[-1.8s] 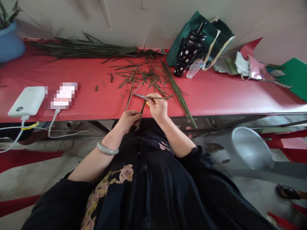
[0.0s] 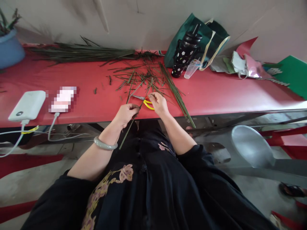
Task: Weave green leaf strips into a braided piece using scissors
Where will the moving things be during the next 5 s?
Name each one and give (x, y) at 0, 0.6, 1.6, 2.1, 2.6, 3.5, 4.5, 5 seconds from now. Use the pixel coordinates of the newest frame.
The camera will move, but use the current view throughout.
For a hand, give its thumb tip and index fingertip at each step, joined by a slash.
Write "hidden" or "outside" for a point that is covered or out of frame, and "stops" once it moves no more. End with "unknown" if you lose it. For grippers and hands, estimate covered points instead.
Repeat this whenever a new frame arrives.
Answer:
yellow and red handled scissors: (146, 101) (154, 102) (163, 113) (159, 104) (155, 99) (158, 101) stops
braided green leaf piece: (136, 111) (130, 110) (140, 105) (136, 102) (132, 97) (135, 108) (136, 112) (136, 113)
left hand: (140, 110)/(139, 110) (134, 105)/(133, 106) (145, 103)/(145, 104) (140, 97)/(140, 98) (133, 95)/(133, 95) (136, 105)/(136, 105) (137, 110)/(137, 110) (137, 111)/(137, 112)
right hand: (149, 96)/(148, 98) (158, 105)/(158, 100) (156, 118)/(157, 114) (155, 107)/(158, 102) (155, 102)/(159, 100) (136, 110)/(136, 111) (140, 116)/(138, 117) (140, 118)/(138, 119)

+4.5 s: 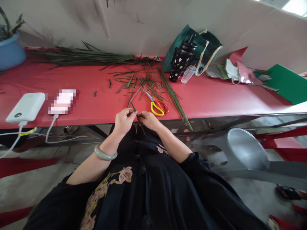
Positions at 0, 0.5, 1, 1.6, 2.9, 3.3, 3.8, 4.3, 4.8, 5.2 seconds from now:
braided green leaf piece: (136, 114) (135, 116) (120, 110) (134, 119) (132, 113) (138, 115) (139, 111) (140, 112) stops
short green leaf strip: (136, 112) (136, 114) (109, 99) (131, 110) (153, 105) (149, 104) (148, 102) (150, 104) stops
left hand: (137, 112)/(137, 113) (136, 114)/(137, 114) (120, 106)/(118, 106) (137, 115)/(134, 117) (134, 111)/(134, 109) (140, 114)/(138, 113) (144, 111)/(138, 112) (141, 108)/(140, 111) (143, 111)/(141, 114) (142, 111)/(140, 111)
right hand: (139, 118)/(137, 119) (139, 121)/(138, 121) (138, 125)/(137, 124) (138, 118)/(135, 118) (148, 106)/(150, 106) (144, 104)/(145, 104) (141, 102)/(143, 102) (143, 101)/(145, 101) (145, 101)/(147, 102) (146, 101)/(148, 101)

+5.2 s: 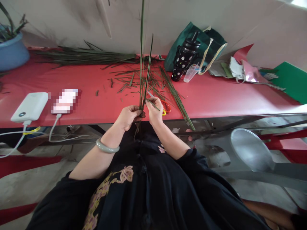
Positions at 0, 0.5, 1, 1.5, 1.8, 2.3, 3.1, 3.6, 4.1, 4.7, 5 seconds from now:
braided green leaf piece: (142, 114) (137, 111) (139, 111) (138, 110) (138, 109) (136, 108) (133, 108) (137, 108) (136, 107) (135, 111) (136, 112)
short green leaf strip: (153, 103) (164, 95) (160, 94) (159, 96) (156, 97) (145, 102) (144, 89) (145, 88) (140, 96) (137, 106) (137, 106)
left hand: (143, 111)/(141, 111) (137, 106)/(134, 108) (138, 104)/(138, 109) (137, 104)/(138, 107) (136, 103)/(137, 107) (135, 102)/(135, 105) (133, 103)/(132, 104) (136, 103)/(136, 104) (136, 103)/(136, 104) (137, 106)/(137, 107) (137, 107)/(136, 108)
right hand: (147, 100)/(150, 100) (163, 95)/(165, 96) (162, 94)/(165, 96) (160, 98)/(162, 99) (158, 100)/(160, 101) (145, 105)/(144, 106) (141, 91)/(139, 90) (146, 87)/(144, 88) (140, 96)/(141, 98) (138, 106)/(139, 106) (139, 105)/(140, 106)

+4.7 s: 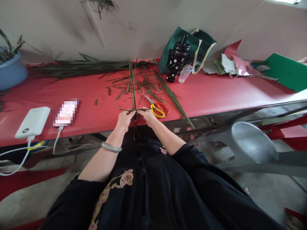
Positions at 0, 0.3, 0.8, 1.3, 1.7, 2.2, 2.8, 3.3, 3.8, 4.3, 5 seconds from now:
left hand: (136, 111)/(136, 112) (136, 112)/(136, 112) (135, 112)/(135, 112) (136, 112)/(136, 112) (136, 112)/(136, 112) (135, 112)/(135, 113) (135, 113)/(134, 113) (135, 113)/(134, 113) (137, 113)/(135, 113) (140, 116)/(140, 115) (136, 112)/(136, 113)

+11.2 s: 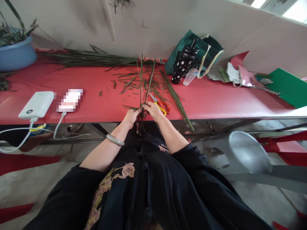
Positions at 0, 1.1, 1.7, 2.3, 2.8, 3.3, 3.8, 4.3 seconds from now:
braided green leaf piece: (142, 112) (141, 111) (136, 109) (137, 107) (140, 107) (142, 106) (141, 107) (140, 108)
left hand: (143, 108)/(144, 111) (142, 110)/(143, 110) (136, 108)/(137, 107) (137, 103)/(136, 106) (139, 107)/(138, 105) (142, 108)/(140, 106) (141, 108)/(138, 105) (140, 107)/(133, 104)
right hand: (142, 105)/(144, 108) (141, 104)/(142, 105) (140, 104)/(141, 104) (144, 97)/(142, 97) (145, 97)/(144, 100) (146, 96)/(146, 98) (146, 99)/(145, 102) (143, 104)/(144, 105)

